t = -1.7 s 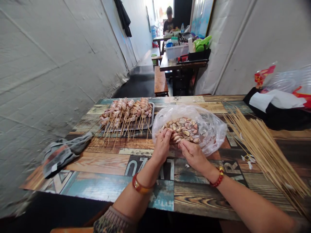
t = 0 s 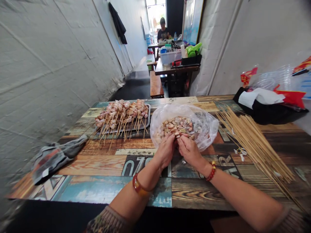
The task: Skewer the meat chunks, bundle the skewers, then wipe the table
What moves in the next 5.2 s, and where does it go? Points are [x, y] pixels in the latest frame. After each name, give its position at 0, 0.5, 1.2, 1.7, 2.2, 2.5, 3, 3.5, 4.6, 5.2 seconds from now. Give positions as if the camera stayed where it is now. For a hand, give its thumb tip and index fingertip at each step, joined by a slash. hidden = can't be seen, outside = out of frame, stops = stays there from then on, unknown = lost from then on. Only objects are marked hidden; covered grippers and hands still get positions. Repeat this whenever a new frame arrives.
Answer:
bamboo skewer with meat chunks: [178, 141] [178, 139] [193, 144] [198, 140] [195, 140] [193, 140] [194, 140] [194, 141] [186, 143] [194, 139]
left hand: [179, 134]/[182, 135] [174, 130]/[175, 132] [163, 126]/[165, 124] [162, 131]/[166, 130] [181, 145]/[185, 146] [183, 143]/[186, 140] [188, 145]/[188, 145] [180, 135]/[180, 135] [156, 128]/[159, 125] [169, 138]/[171, 136]
right hand: [178, 139]/[179, 147] [176, 140]/[176, 149] [189, 129]/[184, 124] [193, 131]/[189, 129] unknown

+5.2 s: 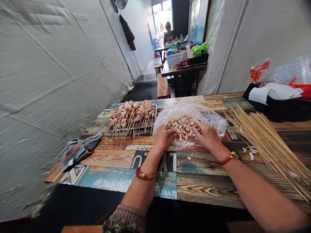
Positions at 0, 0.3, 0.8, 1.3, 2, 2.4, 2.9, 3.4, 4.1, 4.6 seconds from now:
bamboo skewer with meat chunks: [198, 136] [196, 135] [198, 137] [199, 140] [198, 139] [198, 139] [191, 139] [189, 141] stops
left hand: [174, 135]/[176, 133] [173, 131]/[174, 133] [174, 128]/[174, 126] [178, 135]/[183, 133] [179, 135]/[179, 135] [178, 132]/[180, 135] [179, 128]/[179, 126] [180, 130]/[178, 129] stops
right hand: [194, 128]/[192, 122] [191, 127]/[188, 122] [190, 126]/[186, 124] [192, 124]/[189, 122] [190, 125]/[187, 123] [190, 126]/[186, 124] [184, 130]/[180, 130] [183, 133]/[179, 130] [183, 136]/[178, 127] [185, 137]/[179, 126]

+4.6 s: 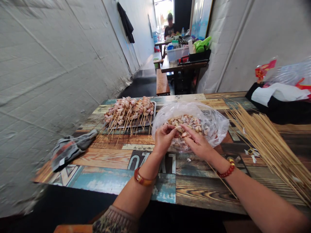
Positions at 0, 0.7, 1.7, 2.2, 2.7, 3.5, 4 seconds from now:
left hand: [180, 128]/[177, 130] [179, 129]/[177, 131] [181, 131]/[179, 133] [180, 132]/[179, 133] [181, 133]/[181, 136] [165, 121]/[164, 122] [164, 120]/[162, 122]
right hand: [185, 138]/[180, 126] [186, 138]/[180, 126] [186, 136]/[180, 127] [186, 135]/[181, 128] [187, 135]/[182, 130] [195, 125]/[186, 123] [191, 128]/[187, 130]

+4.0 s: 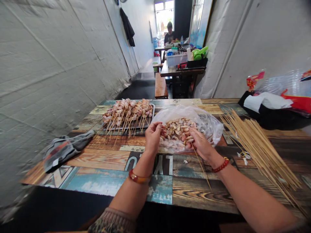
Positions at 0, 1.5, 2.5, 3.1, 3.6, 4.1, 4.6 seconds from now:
bamboo skewer with meat chunks: [190, 142] [193, 145] [187, 144] [185, 150] [184, 150] [192, 145] [192, 145]
left hand: [163, 123]/[161, 124] [172, 131]/[172, 130] [168, 128]/[167, 129] [167, 143]/[168, 138] [169, 139]/[170, 141] [168, 142]/[178, 141] [177, 135]/[178, 137]
right hand: [188, 130]/[184, 132] [188, 134]/[184, 130] [184, 139]/[178, 135] [181, 148]/[173, 146] [181, 148]/[174, 150] [186, 136]/[181, 138] [186, 135]/[181, 127]

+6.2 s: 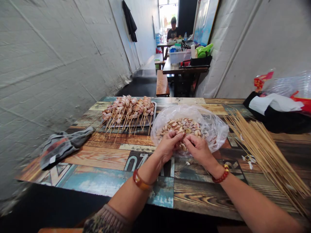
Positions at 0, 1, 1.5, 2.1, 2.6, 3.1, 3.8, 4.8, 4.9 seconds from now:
left hand: [186, 134]/[182, 139] [179, 128]/[181, 131] [180, 130]/[179, 137] [176, 127]/[177, 128] [177, 128]/[179, 131] unknown
right hand: [184, 139]/[184, 146] [182, 140]/[182, 147] [182, 141]/[184, 149] [182, 142]/[183, 149] [181, 142]/[183, 150] [180, 143]/[183, 151] [184, 137]/[182, 139] [185, 138]/[179, 130] [185, 137]/[180, 130]

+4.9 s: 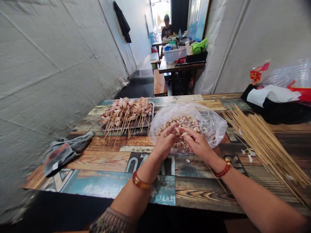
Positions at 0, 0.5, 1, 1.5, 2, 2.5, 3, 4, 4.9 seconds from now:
bamboo skewer with meat chunks: [188, 144] [187, 144] [187, 145] [189, 145] [188, 145] [188, 145] [188, 145] [190, 143] [183, 140]
small raw meat chunk: [177, 130] [173, 130] [175, 131] [178, 130] [177, 130] [177, 130] [177, 131] [183, 133] hidden
left hand: [181, 132]/[180, 125] [178, 130]/[174, 127] [181, 131]/[179, 129] [181, 129]/[177, 130] [180, 129]/[175, 129] [180, 130]/[177, 131] [180, 131]/[177, 133] [183, 135]/[182, 136] [172, 125]/[172, 128]

